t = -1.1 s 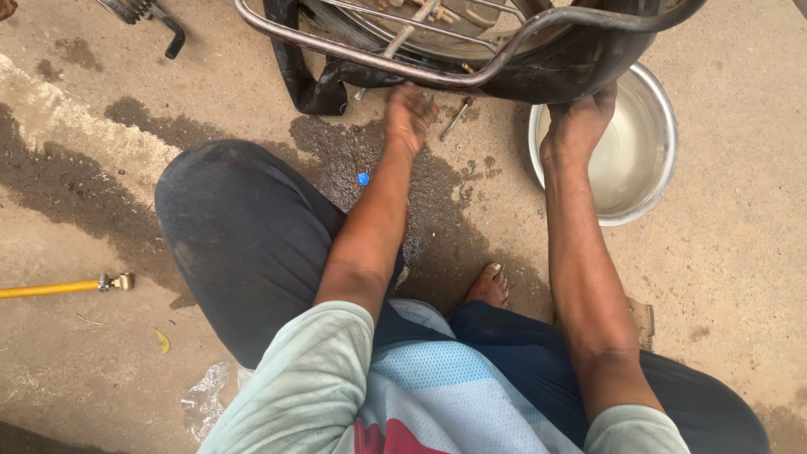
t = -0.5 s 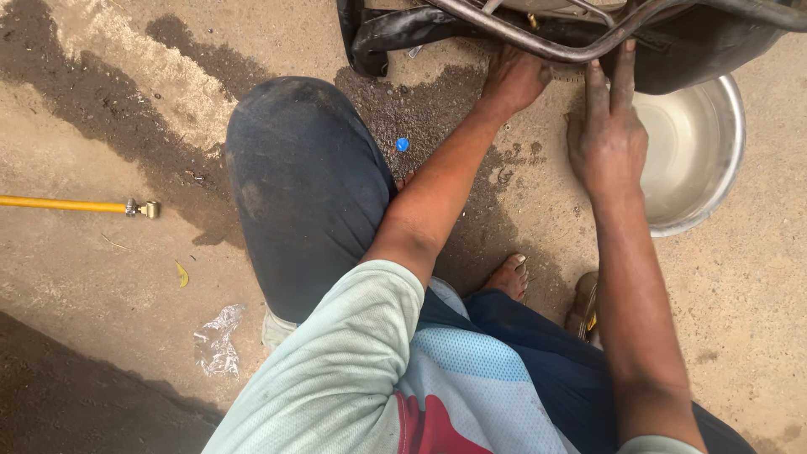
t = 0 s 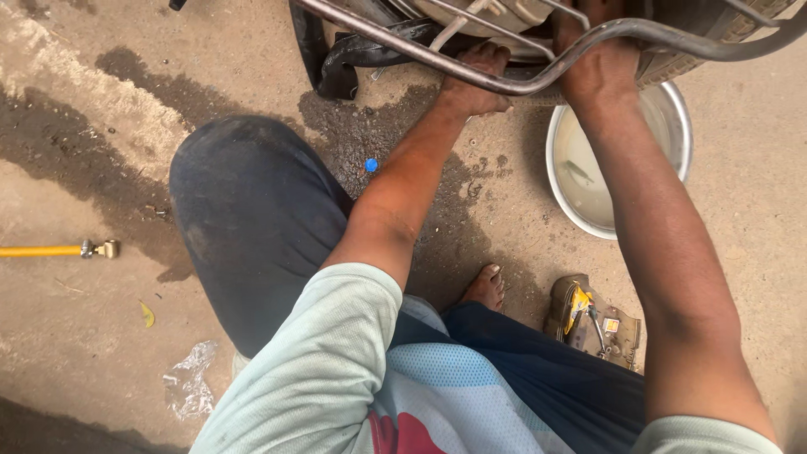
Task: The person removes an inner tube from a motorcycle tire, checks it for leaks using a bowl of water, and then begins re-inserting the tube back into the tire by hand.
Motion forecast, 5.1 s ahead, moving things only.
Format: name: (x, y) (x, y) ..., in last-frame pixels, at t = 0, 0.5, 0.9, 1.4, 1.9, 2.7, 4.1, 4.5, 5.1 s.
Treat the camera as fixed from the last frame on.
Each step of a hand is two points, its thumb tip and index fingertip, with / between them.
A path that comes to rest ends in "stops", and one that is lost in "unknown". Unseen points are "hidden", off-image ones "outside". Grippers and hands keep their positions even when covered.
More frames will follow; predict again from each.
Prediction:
black rubber inner tube: (391, 45) (415, 59) (369, 25) (370, 46) (379, 41) (374, 48) (362, 36) (371, 7) outside
left hand: (502, 110)/(494, 62) (500, 127)/(492, 87) (497, 119)/(487, 79) (503, 126)/(499, 70) (502, 105)/(500, 43) (497, 46)/(508, 66) (485, 73)/(495, 87) (504, 59)/(509, 71) (529, 50)/(523, 54)
right hand: (570, 27)/outside (582, 45)/(586, 14) (563, 59)/(577, 51) (551, 64)/(562, 58) (555, 98)/(573, 74) (540, 93)/(551, 58) (510, 71)/(509, 63) (539, 35)/(526, 20) (507, 64)/(507, 46)

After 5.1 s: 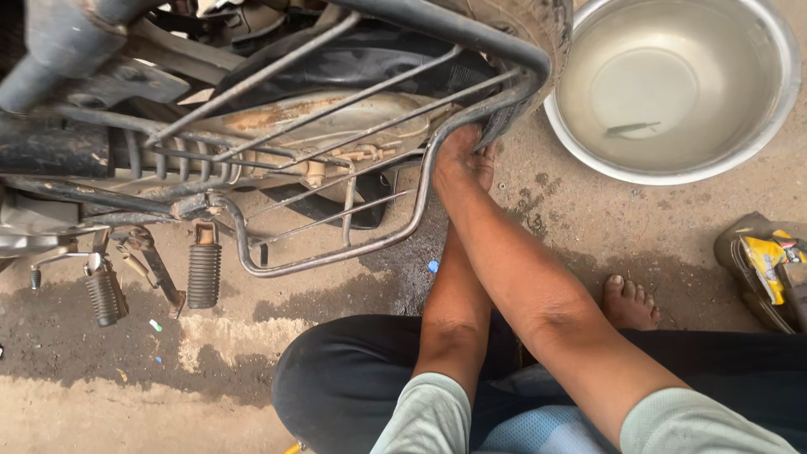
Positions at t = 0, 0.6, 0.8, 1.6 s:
black rubber inner tube: (372, 66) (376, 63) (379, 66) (319, 202)
left hand: (466, 119)/(468, 119) (473, 118)/(474, 118) (470, 126)/(475, 122) (494, 197)/(495, 189)
right hand: (476, 119)/(465, 106) (485, 133)/(473, 113) (481, 125)/(466, 108) (655, 117)/(633, 129)

